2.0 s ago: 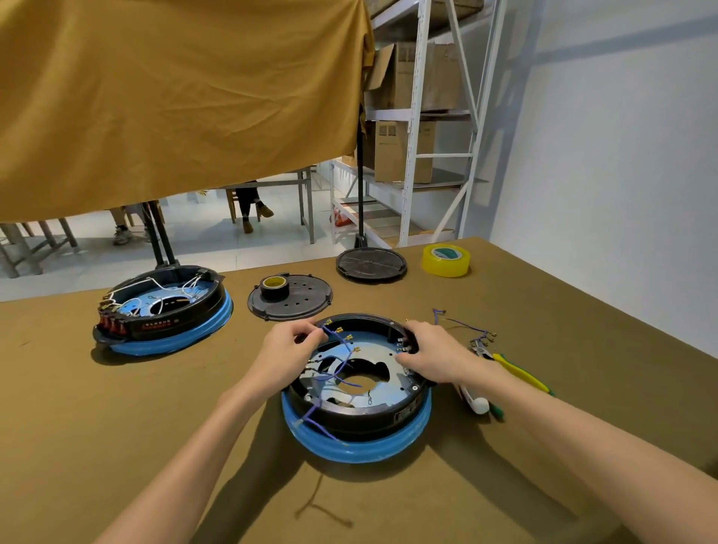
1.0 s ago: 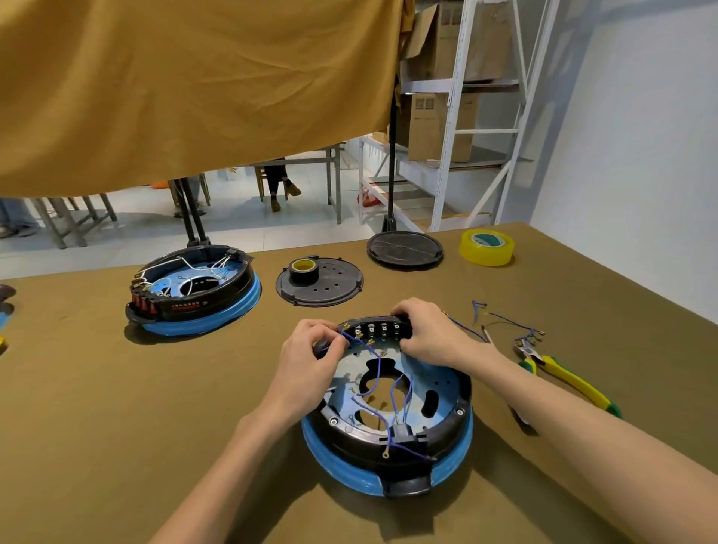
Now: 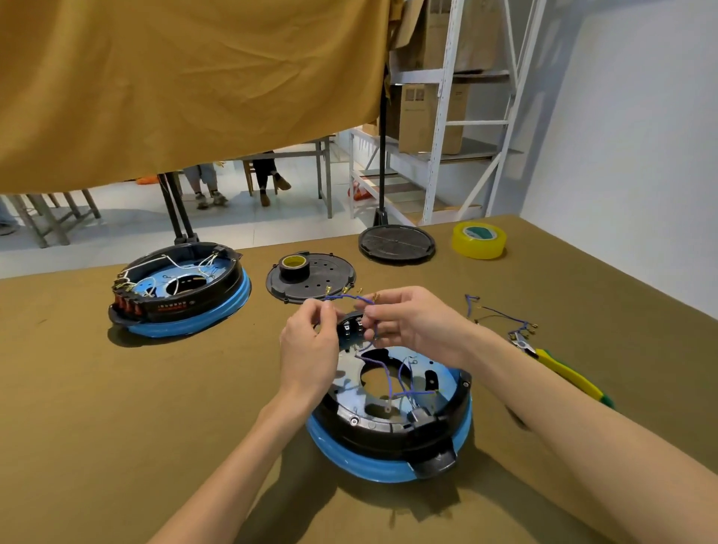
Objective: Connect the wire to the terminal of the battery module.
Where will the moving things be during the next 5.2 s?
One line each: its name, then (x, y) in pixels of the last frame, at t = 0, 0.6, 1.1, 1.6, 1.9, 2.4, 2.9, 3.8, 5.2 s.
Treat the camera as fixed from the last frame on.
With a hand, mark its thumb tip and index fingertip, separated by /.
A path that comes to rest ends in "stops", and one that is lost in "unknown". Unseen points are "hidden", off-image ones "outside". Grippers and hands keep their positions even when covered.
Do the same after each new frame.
round black and blue battery module: (389, 400) (388, 396) (394, 417) (392, 415) (392, 415) (393, 412) (397, 416) (398, 401) (410, 390)
blue wire with brass connectors: (368, 335) (391, 329) (392, 353) (406, 344) (409, 347) (409, 379) (411, 364) (371, 327) (362, 375)
left hand: (327, 299)/(343, 314) (323, 331)/(326, 307) (328, 347)/(330, 328) (349, 332)/(357, 319) (362, 333)/(372, 321) (333, 335)/(336, 307) (320, 351)/(331, 332) (321, 365)/(328, 338) (329, 361)/(345, 341)
right hand: (363, 308)/(353, 310) (378, 306)/(370, 305) (381, 325)/(368, 327) (400, 330)/(378, 326) (398, 335)/(381, 339) (377, 353)/(378, 354) (372, 315)/(375, 324) (357, 358)/(363, 367) (353, 377)/(357, 376)

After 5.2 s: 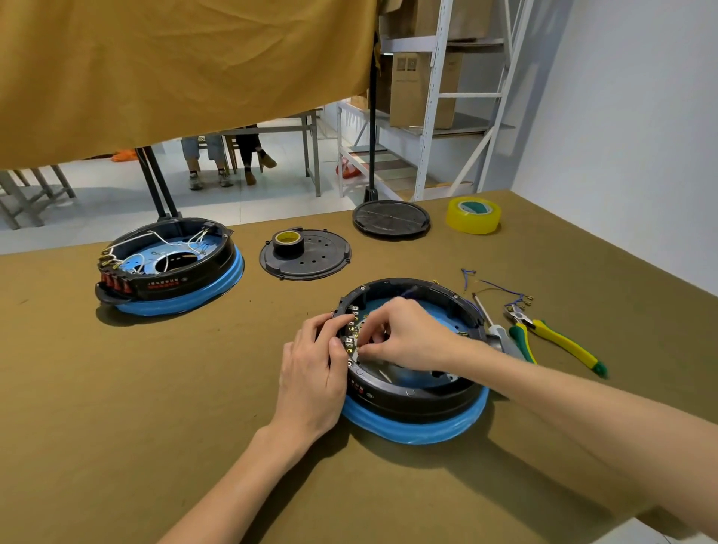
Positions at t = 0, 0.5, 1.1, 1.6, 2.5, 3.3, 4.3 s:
blue wire with brass connectors: (365, 348) (362, 347) (361, 352) (363, 349) (441, 332) (373, 360) (373, 361)
left hand: (333, 333)/(347, 315) (336, 333)/(338, 307) (326, 357)/(326, 337) (327, 360)/(327, 339) (338, 368)/(336, 342) (329, 355)/(334, 326) (334, 355)/(334, 330)
right hand: (355, 350)/(359, 349) (353, 348)/(357, 345) (351, 352)/(354, 353) (350, 352)/(353, 350) (360, 354)/(359, 359) (363, 337)/(364, 341) (366, 338)/(365, 345)

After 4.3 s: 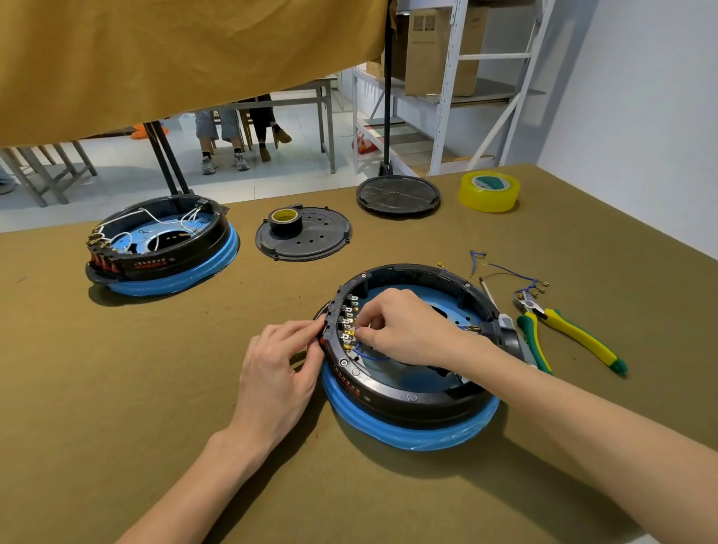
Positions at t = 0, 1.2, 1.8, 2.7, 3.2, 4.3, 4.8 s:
blue wire with brass connectors: (361, 351) (359, 351) (360, 348) (433, 322) (362, 352) stops
left hand: (317, 344)/(320, 317) (319, 348)/(321, 313) (321, 348)/(323, 311) (325, 361)/(327, 331) (316, 349)/(320, 316) (319, 343)/(323, 304) (320, 343)/(324, 305)
right hand: (354, 326)/(354, 333) (352, 327)/(347, 336) (350, 326)/(348, 326) (345, 347)/(346, 356) (353, 329)/(349, 331) (356, 317)/(356, 323) (354, 313)/(354, 316)

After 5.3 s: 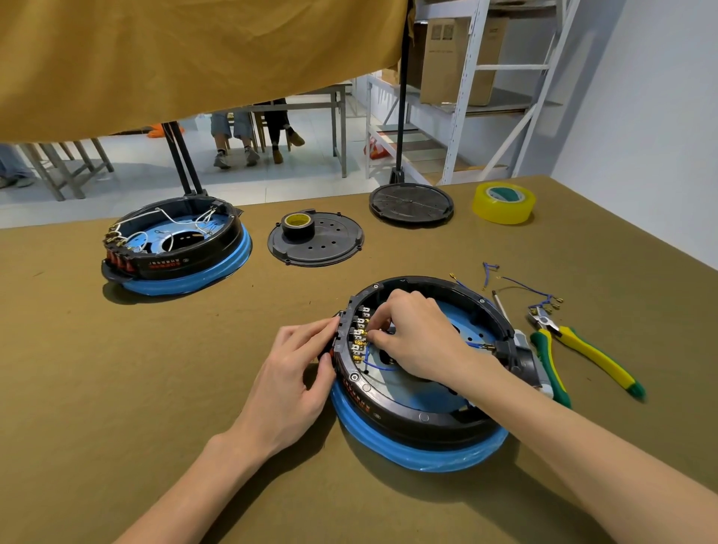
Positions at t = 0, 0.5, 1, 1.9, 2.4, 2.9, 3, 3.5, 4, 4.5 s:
blue wire with brass connectors: (376, 363) (376, 362) (376, 362) (375, 360) (376, 361) (376, 363) (373, 358) (453, 336) (383, 361) (382, 363)
left hand: (330, 353)/(335, 313) (330, 353)/(336, 313) (330, 353)/(337, 313) (331, 352)/(338, 311) (332, 355)/(337, 320) (338, 358)/(340, 323) (335, 364)/(340, 335) (341, 366)/(344, 333) (356, 324)/(356, 294) (350, 323)/(357, 298)
right hand: (365, 323)/(366, 328) (365, 323)/(365, 325) (362, 320)/(360, 320) (363, 321)/(363, 328) (365, 338)/(362, 343) (367, 340)/(369, 342) (366, 357)/(365, 351) (362, 351)/(361, 355) (377, 320)/(377, 317) (376, 319)/(374, 325)

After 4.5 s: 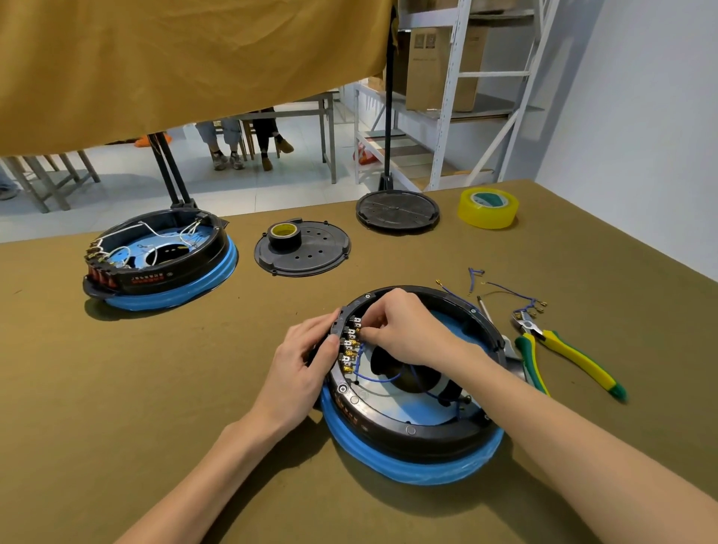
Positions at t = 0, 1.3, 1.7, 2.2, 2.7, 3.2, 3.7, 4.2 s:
round black and blue battery module: (414, 384) (412, 382) (413, 384) (413, 383) (411, 379) (409, 374) (405, 380) (396, 393)
yellow and green cutting pliers: (550, 353) (550, 353) (550, 353) (550, 353) (550, 353) (540, 360) (499, 302) (444, 329)
left hand: (335, 334)/(341, 308) (331, 330)/(338, 306) (331, 331)/(340, 307) (332, 329)/(341, 307) (358, 328)/(344, 296) (357, 329)/(347, 292) (358, 328)/(354, 291) (352, 330)/(353, 295)
right hand: (362, 328)/(360, 335) (358, 323)/(356, 326) (362, 328)/(373, 333) (361, 326)/(372, 332) (457, 275)/(449, 277) (518, 354)/(542, 341) (472, 264)/(469, 293) (411, 337)/(417, 344)

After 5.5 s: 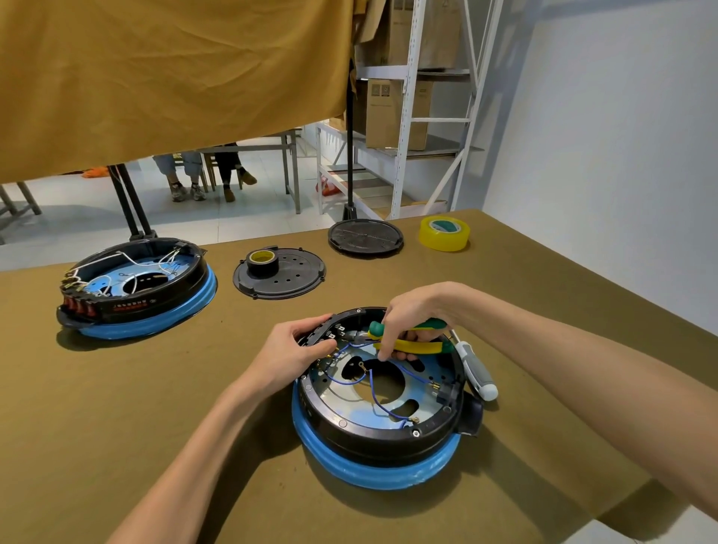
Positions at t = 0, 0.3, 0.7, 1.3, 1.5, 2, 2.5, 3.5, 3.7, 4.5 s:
round black and blue battery module: (379, 396) (379, 397) (379, 396) (378, 398) (378, 399) (380, 401) (381, 404) (375, 388) (368, 381) (356, 374)
blue wire with brass connectors: (352, 380) (352, 380) (352, 380) (352, 380) (352, 380) (352, 380) (348, 383) (345, 380) (345, 380) (365, 342)
yellow and green cutting pliers: (406, 338) (407, 339) (409, 340) (446, 295) (466, 320) (487, 333) stops
left hand: (332, 342)/(330, 311) (333, 340)/(330, 310) (334, 340)/(329, 310) (336, 342)/(334, 316) (333, 342)/(333, 318) (321, 331)/(332, 319) (312, 334)/(327, 324) (291, 337)/(300, 320) (293, 343)/(297, 324) (367, 348)/(370, 343)
right hand: (381, 356)/(392, 353) (386, 357)/(393, 354) (383, 358)/(394, 357) (433, 306)/(447, 297) (451, 327)/(476, 319) (403, 293)/(398, 294) (343, 342)/(340, 347) (422, 328)/(414, 318) (403, 315)/(390, 300) (381, 292)/(374, 289)

